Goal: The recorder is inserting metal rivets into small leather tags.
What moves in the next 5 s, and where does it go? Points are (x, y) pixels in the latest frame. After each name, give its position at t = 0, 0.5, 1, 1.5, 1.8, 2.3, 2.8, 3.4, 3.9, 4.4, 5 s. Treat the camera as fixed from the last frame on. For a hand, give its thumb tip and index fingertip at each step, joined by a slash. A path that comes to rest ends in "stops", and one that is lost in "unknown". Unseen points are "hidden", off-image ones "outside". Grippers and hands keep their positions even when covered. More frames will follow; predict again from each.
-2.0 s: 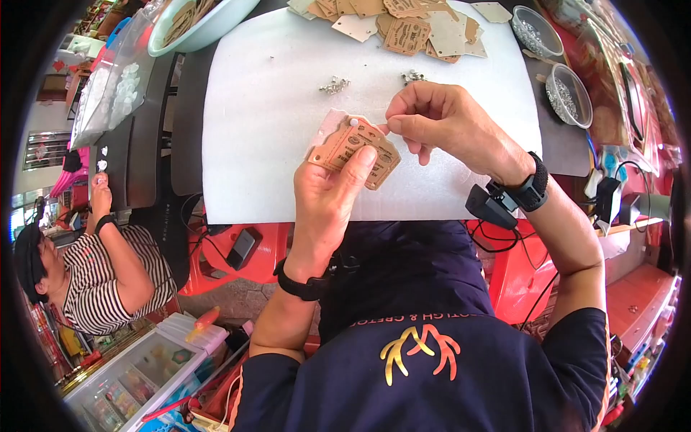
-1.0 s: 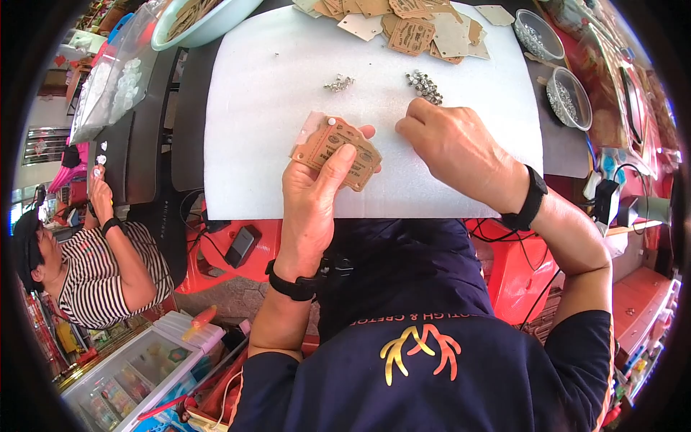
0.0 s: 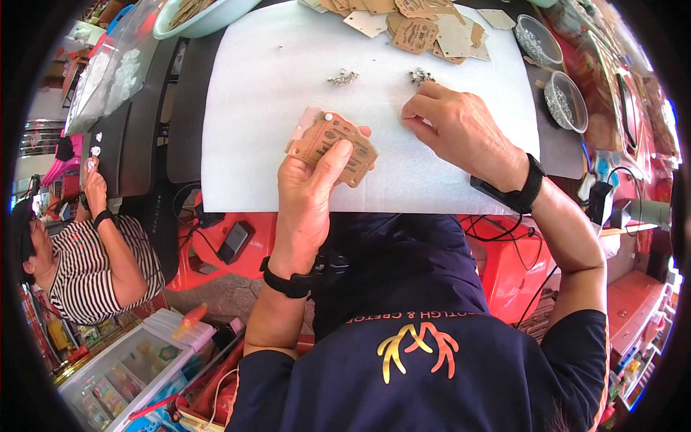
brown printed leather tag with pale backing: (331, 146) (338, 147) (346, 145) (365, 151) (370, 155) (370, 153) (367, 149) (363, 141) (359, 143) stops
left hand: (345, 142)/(344, 117) (353, 143)/(350, 123) (360, 144)/(359, 123) (384, 157)/(385, 130) (389, 163)/(389, 135) (388, 161)/(388, 133) (386, 156)/(387, 129) (377, 145)/(374, 117) (380, 142)/(382, 130) (370, 143)/(376, 133) (374, 143)/(380, 137)
right hand: (415, 120)/(417, 115) (406, 125)/(406, 119) (398, 120)/(403, 117) (403, 137)/(390, 152) (401, 141)/(395, 154) (409, 148)/(402, 154) (409, 154)/(398, 146) (405, 134)/(403, 132) (420, 126)/(419, 127) (437, 61)/(440, 61) (416, 76)/(420, 76)

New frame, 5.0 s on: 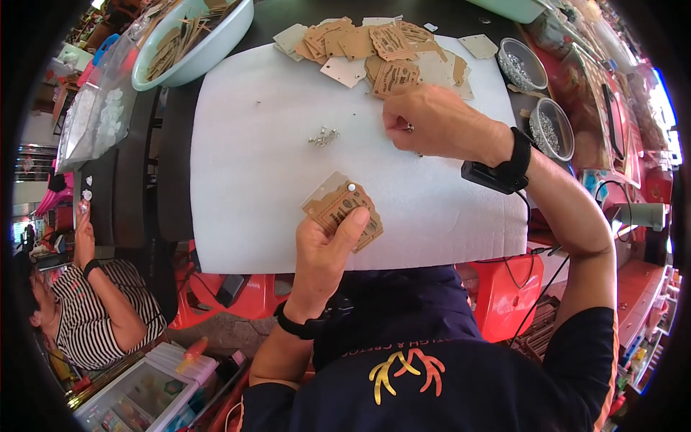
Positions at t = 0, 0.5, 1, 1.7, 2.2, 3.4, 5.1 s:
right hand: (399, 126)/(403, 124) (402, 111)/(399, 108) (407, 111)/(406, 108) (416, 142)/(414, 130) (446, 148)/(447, 142) (416, 128)/(418, 125) (426, 166)/(424, 178)

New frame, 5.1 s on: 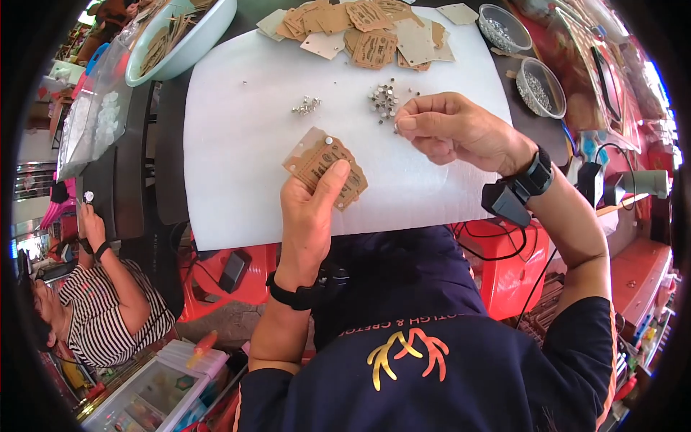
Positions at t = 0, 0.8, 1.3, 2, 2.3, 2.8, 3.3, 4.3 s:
brown printed leather tag with pale backing: (325, 167) (333, 169) (337, 166) (339, 170) (340, 180) (353, 194) (351, 189) (315, 163)
small silver rivet cap: (396, 129) (371, 166) (369, 162) (369, 163) (370, 169) (385, 178) (369, 171) (341, 157)
left hand: (341, 165)/(345, 153) (349, 168)/(351, 144) (355, 168)/(357, 146) (361, 174)/(365, 160) (361, 179)/(362, 166) (377, 189)/(375, 170) (378, 198)/(374, 172) (342, 186)/(334, 152)
right hand: (405, 121)/(405, 133) (378, 169)/(379, 167) (377, 166)/(378, 165) (376, 173)/(379, 162) (376, 176)/(377, 166) (390, 184)/(387, 172) (389, 187)/(383, 183) (368, 181)/(368, 183)

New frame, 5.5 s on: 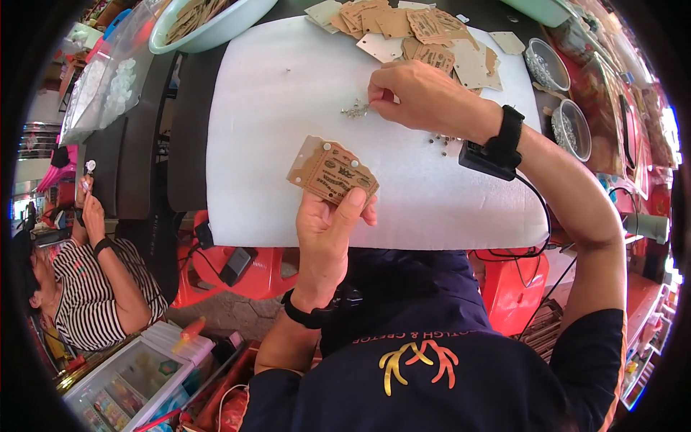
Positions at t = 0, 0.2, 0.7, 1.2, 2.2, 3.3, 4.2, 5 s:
brown printed leather tag with pale backing: (331, 172) (332, 171) (332, 170) (333, 171) (335, 169) (343, 161) (392, 156) (394, 156)
small silver rivet cap: (354, 163) (354, 163) (355, 162) (356, 162) (358, 158) (366, 146) (418, 147) (424, 151)
right hand: (383, 97)/(391, 100) (389, 100)/(396, 100) (412, 110)/(412, 108) (405, 115)/(406, 114) (398, 118)/(403, 116) (407, 140)/(409, 136) (438, 186)/(425, 189) (446, 185)/(428, 191)

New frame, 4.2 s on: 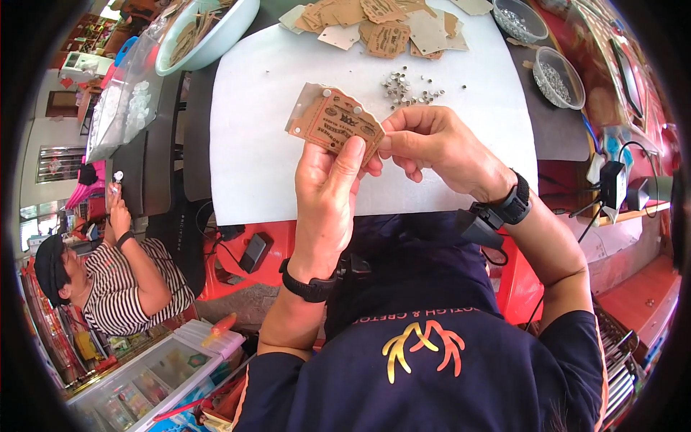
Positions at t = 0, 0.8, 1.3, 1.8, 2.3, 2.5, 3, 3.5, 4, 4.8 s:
brown printed leather tag with pale backing: (335, 121) (336, 121) (343, 125) (348, 131) (332, 128) (329, 129) (331, 128) (333, 124) (345, 125) (353, 132)
small silver rivet cap: (357, 109) (365, 112) (369, 116) (371, 122) (352, 120) (349, 120) (351, 119) (353, 113) (366, 111) (375, 120)
small silver rivet cap: (464, 86) (464, 86) (464, 86) (464, 86) (464, 86) (454, 84) (435, 98) (412, 117) (382, 141) (390, 146)
left hand: (355, 139)/(360, 118) (362, 141)/(355, 113) (364, 142)/(359, 119) (373, 147)/(359, 116) (355, 145)/(343, 114) (353, 144)/(342, 115) (354, 144)/(343, 115) (358, 138)/(349, 115) (375, 139)/(362, 113) (380, 145)/(363, 115)
right hand: (383, 140)/(379, 148) (390, 138)/(380, 148) (396, 132)/(392, 145) (412, 138)/(410, 141) (474, 81)/(476, 80) (469, 84)/(473, 82) (474, 93)/(476, 91) (447, 119)/(452, 115) (395, 149)/(400, 144) (397, 155)/(402, 152)

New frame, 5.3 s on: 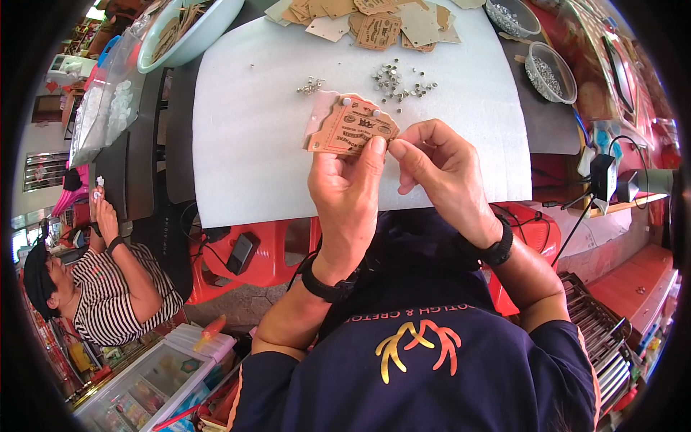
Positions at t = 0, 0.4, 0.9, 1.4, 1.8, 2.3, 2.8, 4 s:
brown printed leather tag with pale backing: (350, 124) (349, 126) (348, 126) (349, 126) (352, 132) (357, 140) (400, 150) hidden
small silver rivet cap: (376, 113) (376, 115) (374, 115) (375, 115) (379, 121) (384, 132) (426, 146) hidden
small silver rivet cap: (390, 141) (389, 142) (386, 142) (389, 144) (392, 144) (396, 146) (434, 176) hidden
left hand: (378, 141)/(362, 112) (379, 141)/(360, 109) (377, 142)/(362, 114) (379, 142)/(360, 111) (379, 147)/(364, 115) (385, 159)/(374, 129) (398, 164)/(409, 151) (366, 146)/(378, 144)
right hand: (396, 148)/(398, 147) (393, 151)/(405, 143) (393, 152)/(400, 147) (395, 146)/(397, 145) (397, 152)/(401, 147) (401, 160)/(399, 161) (441, 171)/(443, 184) (416, 39)/(432, 21)

